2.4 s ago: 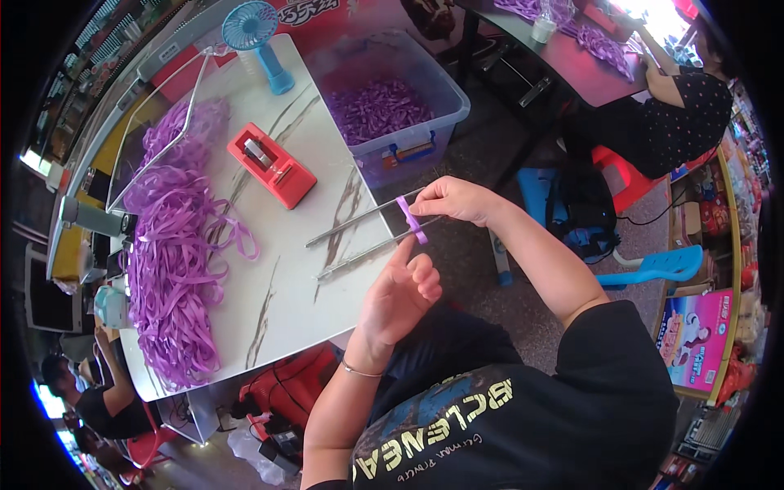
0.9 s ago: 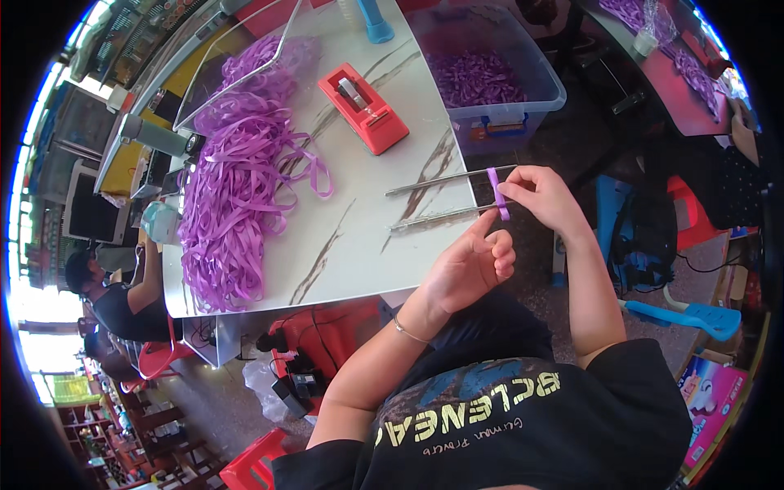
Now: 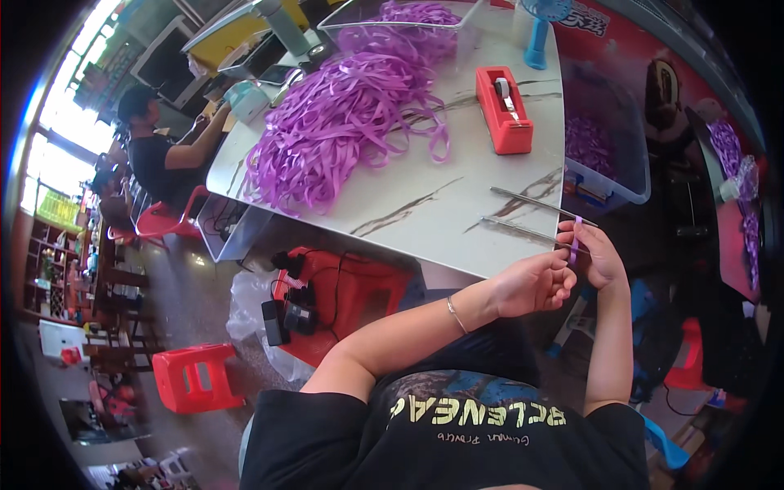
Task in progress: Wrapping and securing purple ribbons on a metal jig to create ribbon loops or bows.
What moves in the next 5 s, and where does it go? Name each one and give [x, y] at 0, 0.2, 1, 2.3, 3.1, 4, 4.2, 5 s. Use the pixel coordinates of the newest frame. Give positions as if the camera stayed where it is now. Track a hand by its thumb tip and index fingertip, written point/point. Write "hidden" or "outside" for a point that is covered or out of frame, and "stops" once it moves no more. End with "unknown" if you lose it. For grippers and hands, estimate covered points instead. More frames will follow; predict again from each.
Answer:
purple ribbon loop: [575, 241] [585, 245] [604, 269] [617, 148] hidden hidden hidden hidden
purple ribbon loop: hidden hidden hidden [457, 107] [430, 151] [342, 383] [382, 352] [609, 297]
left hand: [564, 259]/[576, 261] [553, 263]/[572, 259] [398, 134]/[401, 127] [433, 125]/[439, 110] [399, 153]/[411, 142] [233, 422]/[255, 437] [373, 340]/[390, 330] [585, 297]/[605, 262]
right hand: [580, 224]/[563, 225] [596, 231]/[580, 230] [595, 276]/[592, 276] [616, 146]/[616, 152] [510, 160]/[503, 150] [449, 131]/[436, 119] [447, 139]/[435, 123] [622, 291]/[621, 286]

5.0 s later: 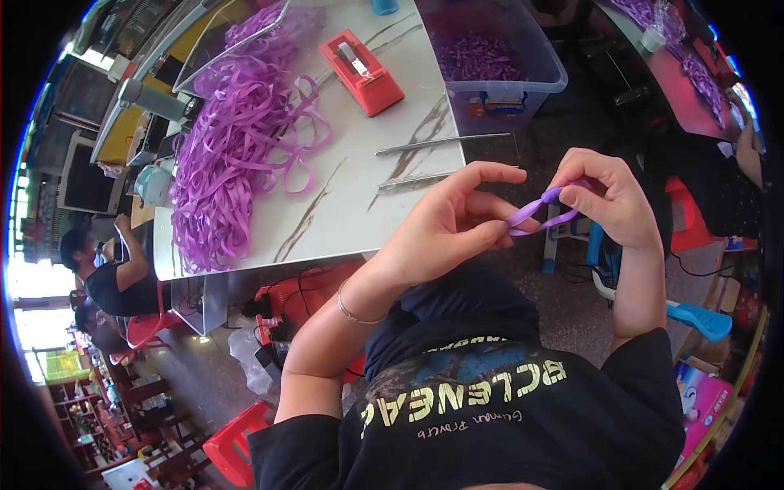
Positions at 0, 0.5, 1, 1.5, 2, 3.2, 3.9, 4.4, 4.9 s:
purple ribbon loop: [543, 211] [523, 198] [519, 212] [518, 186] [497, 198] [458, 223] [456, 228] stops
left hand: [507, 227]/[519, 175] [500, 218]/[506, 200] [491, 230]/[492, 211] [504, 201]/[506, 209] [482, 165]/[491, 179] [365, 183]/[375, 197] [365, 185]/[375, 194] [365, 192]/[378, 188] [367, 191]/[383, 200]
right hand: [557, 196]/[555, 191] [542, 193]/[537, 180] [528, 194]/[525, 181] [529, 188]/[529, 172] [511, 267]/[504, 262] [530, 276]/[532, 246] [524, 281]/[528, 250] [517, 289]/[518, 259] [520, 288]/[522, 257]

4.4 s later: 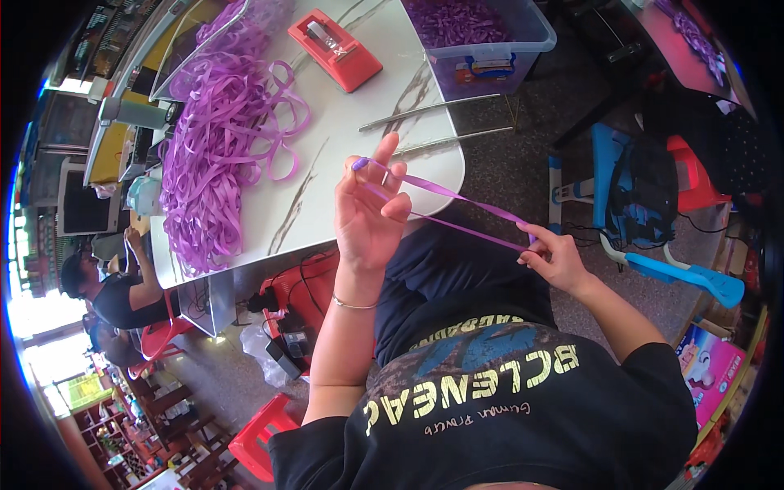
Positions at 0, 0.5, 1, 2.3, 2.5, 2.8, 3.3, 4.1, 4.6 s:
purple ribbon loop: [446, 205] [452, 203] [450, 206] [427, 199] [429, 205] [430, 208] [457, 207] [497, 197] [520, 186]
left hand: [349, 170]/[362, 165] [351, 170]/[369, 177] [370, 177]/[392, 183] [404, 185]/[403, 204] [405, 185]/[403, 205] [409, 185]/[405, 207] [438, 207]/[434, 217] [484, 207]/[481, 202] [500, 194]/[503, 188]
right hand: [524, 258]/[521, 226] [526, 257]/[525, 224] [534, 242]/[527, 227] [443, 200]/[441, 185] [448, 197]/[446, 187] [449, 194]/[444, 190] [461, 192]/[460, 189] [509, 188]/[506, 193] [531, 172]/[527, 193]

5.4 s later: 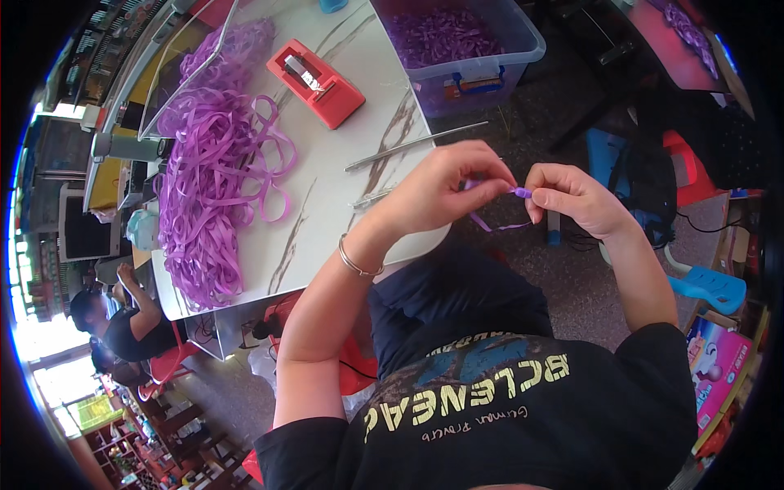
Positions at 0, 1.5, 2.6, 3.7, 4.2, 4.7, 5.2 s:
purple ribbon loop: [508, 205] [471, 148] [496, 246] [531, 237] [449, 74] [477, 152] [483, 198]
left hand: [500, 187]/[506, 182] [464, 126]/[457, 121] [457, 115]/[448, 117] [458, 120]/[447, 123] [452, 133]/[454, 131] [449, 125]/[452, 126] [445, 129]/[452, 129]
right hand: [536, 196]/[533, 207] [476, 162]/[467, 163] [517, 354]/[511, 349] [597, 420]/[563, 361] outside [476, 153]/[474, 169] [515, 278]/[498, 267]

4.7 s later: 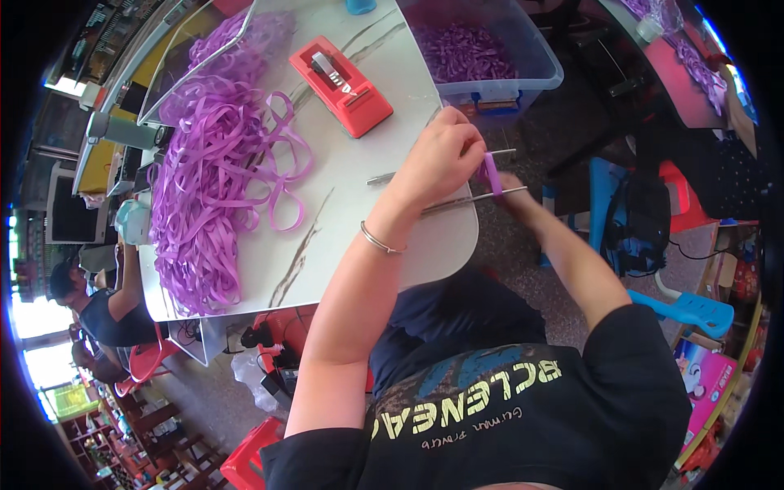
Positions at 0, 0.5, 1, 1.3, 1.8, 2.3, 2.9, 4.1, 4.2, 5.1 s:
purple ribbon loop: [492, 175] [506, 225] [487, 153] [492, 174] [492, 177] [490, 177] [492, 177] [493, 184] [492, 184] [500, 208]
left hand: [477, 147]/[477, 149] [471, 151]/[476, 152] [470, 139]/[471, 137] [487, 152]/[480, 148] [493, 169]/[480, 156] [494, 172]/[481, 138] [471, 200]/[499, 209] [486, 201]/[504, 243] [486, 202]/[504, 242] [488, 215]/[499, 206]
right hand: [486, 174]/[483, 190] [535, 305]/[520, 294] [483, 105]/[468, 117] [490, 174]/[478, 179] [500, 201]/[497, 204] [498, 203]/[490, 209] [499, 202]/[494, 211] [346, 71]/[353, 77] [347, 71]/[353, 76] [366, 109]/[382, 110]

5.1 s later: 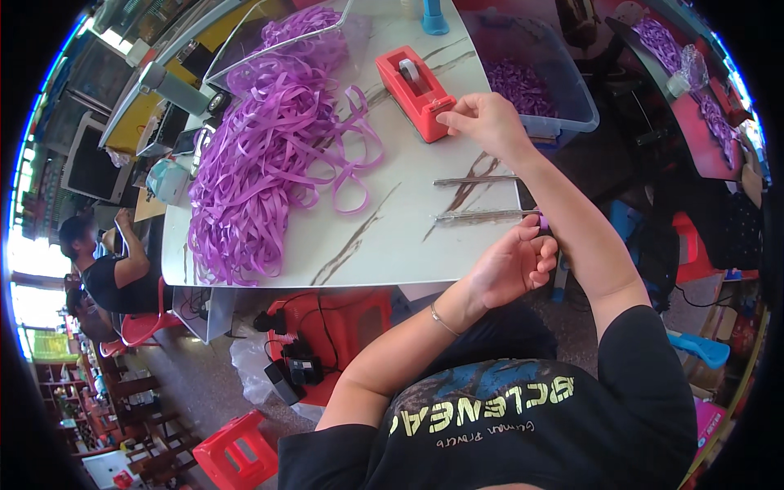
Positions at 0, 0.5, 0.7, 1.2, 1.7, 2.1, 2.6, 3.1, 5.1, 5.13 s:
purple ribbon loop: [544, 222] [540, 201] [541, 205] [541, 204] [538, 202] [538, 202] [540, 203] [539, 202] [533, 202] [533, 201]
right hand: [441, 119]/[451, 123] [513, 162]/[519, 167] [533, 186]/[542, 188] [540, 197]/[553, 191] [549, 177]/[541, 184] [538, 193]/[515, 190] [541, 189]/[528, 200] [541, 187]/[535, 200] [513, 202]/[499, 199] [509, 203]/[494, 199]

